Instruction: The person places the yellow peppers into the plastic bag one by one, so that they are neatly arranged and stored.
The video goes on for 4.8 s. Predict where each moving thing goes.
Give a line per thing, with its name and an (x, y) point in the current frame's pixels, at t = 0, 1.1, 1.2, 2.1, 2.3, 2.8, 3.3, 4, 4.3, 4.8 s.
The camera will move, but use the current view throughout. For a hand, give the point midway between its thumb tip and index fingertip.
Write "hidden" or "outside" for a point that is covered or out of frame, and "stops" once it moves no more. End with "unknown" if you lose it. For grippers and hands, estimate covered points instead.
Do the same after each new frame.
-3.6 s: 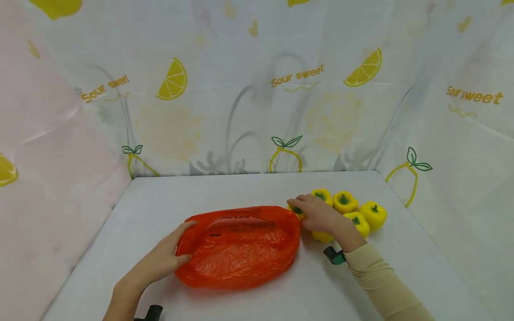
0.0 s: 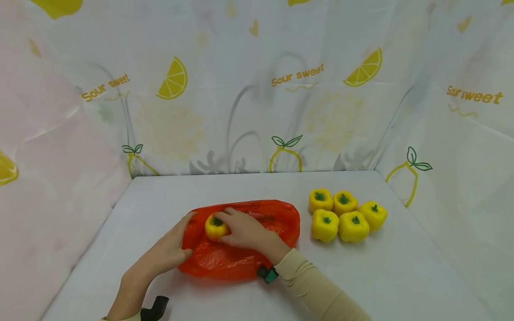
yellow bell pepper: (324, 225) (324, 225) (324, 225) (323, 228) (320, 228) (304, 210) (281, 194) (246, 221) stops
right hand: (210, 230) (258, 216) (265, 215) (312, 225) (310, 225) (293, 208) (271, 195) (236, 220) (235, 220) (240, 219)

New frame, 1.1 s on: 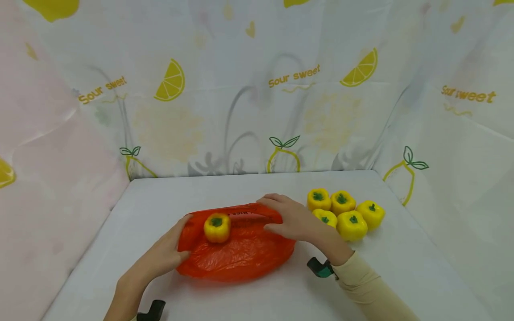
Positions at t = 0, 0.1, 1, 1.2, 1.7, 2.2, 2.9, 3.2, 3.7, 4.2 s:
yellow bell pepper: (324, 220) (324, 220) (321, 227) (318, 227) (301, 210) (279, 194) (245, 221) stops
right hand: (256, 216) (264, 215) (310, 225) (308, 225) (291, 209) (269, 196) (235, 221) (233, 221) (239, 219) (278, 212)

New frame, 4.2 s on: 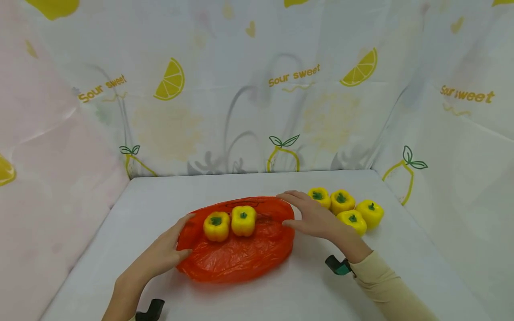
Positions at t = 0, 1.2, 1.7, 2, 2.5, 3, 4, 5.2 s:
yellow bell pepper: (352, 223) (348, 226) (325, 213) (305, 206) (277, 212) (267, 219) stops
right hand: (277, 211) (340, 226) (319, 212) (300, 204) (270, 208) (259, 219) (293, 198) (307, 203)

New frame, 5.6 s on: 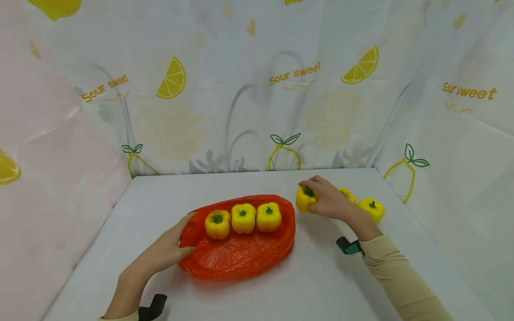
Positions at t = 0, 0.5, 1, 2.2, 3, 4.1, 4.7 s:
yellow bell pepper: (306, 198) (286, 200) (249, 224) (210, 252) stops
right hand: (301, 197) (278, 201) (241, 223) (204, 257) (229, 245) (296, 202) (328, 195)

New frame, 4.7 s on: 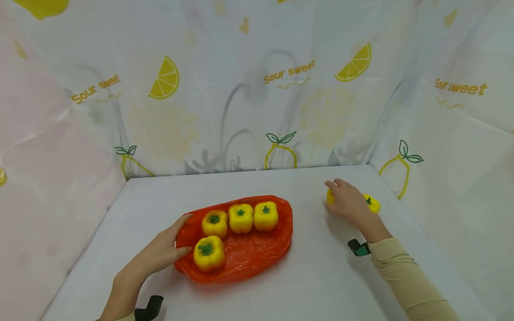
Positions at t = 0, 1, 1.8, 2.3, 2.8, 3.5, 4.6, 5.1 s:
yellow bell pepper: (335, 197) (324, 206) (288, 206) (257, 227) (236, 240) (235, 244) stops
right hand: (324, 193) (316, 204) (279, 207) (247, 228) (225, 241) (228, 245) (287, 210) (328, 195)

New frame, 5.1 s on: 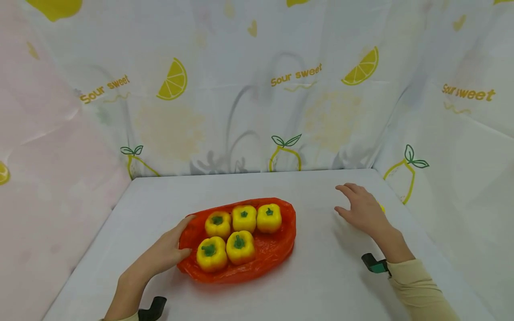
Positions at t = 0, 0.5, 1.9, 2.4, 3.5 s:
yellow bell pepper: (381, 210) (366, 213) (338, 212) (315, 214) (272, 244)
right hand: (334, 199) (359, 205) (331, 208) (305, 212) (263, 245)

